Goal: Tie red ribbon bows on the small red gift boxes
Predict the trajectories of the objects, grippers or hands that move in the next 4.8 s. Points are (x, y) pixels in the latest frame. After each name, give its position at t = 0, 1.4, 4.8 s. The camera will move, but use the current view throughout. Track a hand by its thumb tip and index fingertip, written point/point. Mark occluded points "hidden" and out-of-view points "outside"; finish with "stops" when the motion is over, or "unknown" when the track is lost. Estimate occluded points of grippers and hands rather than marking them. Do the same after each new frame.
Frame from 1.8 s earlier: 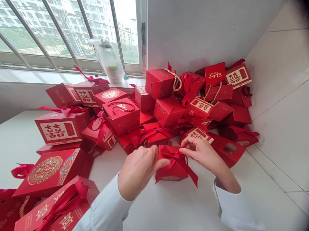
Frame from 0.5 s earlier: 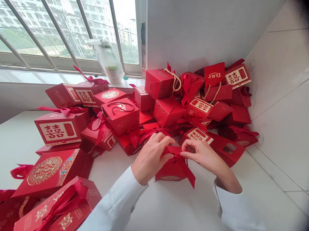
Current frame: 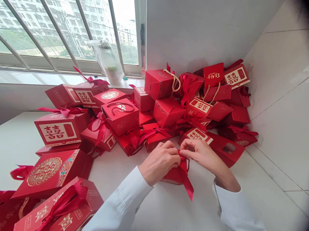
small red gift box with ribbon: (173, 168) (175, 175) hidden
left hand: (179, 162)/(177, 169) (178, 188)/(183, 151) unknown
right hand: (181, 152)/(183, 155) (203, 146)/(198, 147) unknown

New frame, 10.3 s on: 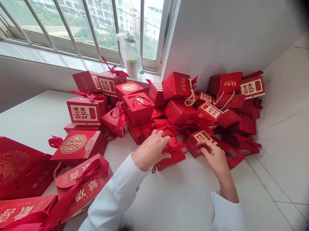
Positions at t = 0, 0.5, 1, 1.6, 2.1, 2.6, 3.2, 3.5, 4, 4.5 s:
small red gift box with ribbon: (169, 155) (171, 155) (170, 155) (174, 154) (176, 152) (168, 156) (168, 154) (168, 153) (172, 155) (169, 156)
left hand: (170, 156)/(168, 149) (170, 151)/(170, 151) (168, 151)/(170, 152) (177, 144)/(172, 148) (134, 122)/(137, 147) (171, 143)/(173, 149) (164, 139)/(166, 140) (162, 136)/(166, 134) (178, 144)/(173, 151) (176, 147)/(174, 151)
right hand: (201, 148)/(197, 146) (180, 148)/(178, 145) (193, 130)/(192, 133) (247, 132)/(247, 134) (203, 157)/(201, 164) (176, 150)/(175, 152) (180, 150)/(177, 153) (181, 147)/(178, 150) (184, 148)/(180, 150) (178, 151)/(177, 155)

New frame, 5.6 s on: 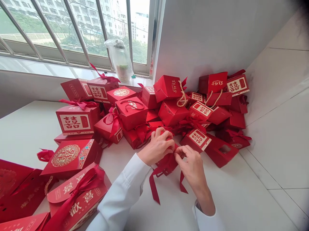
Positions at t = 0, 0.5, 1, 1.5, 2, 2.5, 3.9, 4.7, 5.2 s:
left hand: (173, 150)/(172, 152) (174, 151)/(173, 154) (173, 149)/(173, 151) (173, 148)/(172, 151) (172, 147)/(173, 150) (171, 146)/(172, 149) (172, 143)/(171, 147) (175, 144)/(174, 148) (168, 151)/(170, 144)
right hand: (177, 153)/(176, 156) (180, 154)/(177, 157) (180, 152)/(176, 154) (180, 151)/(178, 154) (182, 150)/(179, 152) (182, 149)/(180, 151) (262, 175)/(237, 170) (224, 155)/(220, 151) (219, 137)/(215, 136)

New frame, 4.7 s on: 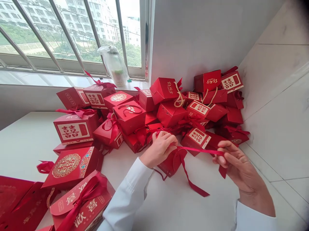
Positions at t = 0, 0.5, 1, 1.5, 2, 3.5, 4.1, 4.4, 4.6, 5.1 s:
left hand: (175, 145)/(175, 149) (169, 152)/(170, 145) (162, 144)/(162, 146) (162, 144)/(164, 145) (163, 139)/(164, 146) (163, 137)/(164, 136) (169, 145)/(170, 148) (173, 156)/(169, 152) (167, 148)/(167, 150) (165, 147)/(169, 148)
right hand: (223, 152)/(220, 148) (217, 134)/(213, 134) (168, 145)/(172, 153) (168, 144)/(171, 152) (166, 145)/(168, 153) (178, 147)/(175, 143) (175, 144)/(172, 145) (175, 144)/(174, 143) (174, 143)/(174, 142) (172, 145)/(169, 142)

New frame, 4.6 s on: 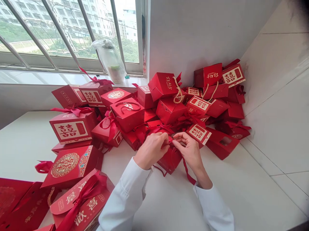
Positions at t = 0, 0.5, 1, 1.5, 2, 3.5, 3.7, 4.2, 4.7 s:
left hand: (166, 145)/(167, 147) (165, 144)/(169, 145) (168, 146)/(171, 148) (165, 141)/(167, 142) (151, 145)/(154, 149) (171, 148)/(170, 145) (172, 150)/(171, 147) (171, 148)/(170, 149) (170, 148)/(168, 155)
right hand: (174, 140)/(174, 139) (172, 142)/(169, 139) (173, 141)/(168, 139) (171, 144)/(168, 139) (172, 148)/(168, 145) (178, 142)/(174, 139) (187, 147)/(186, 147) (182, 160)/(184, 164) (185, 166)/(176, 167)

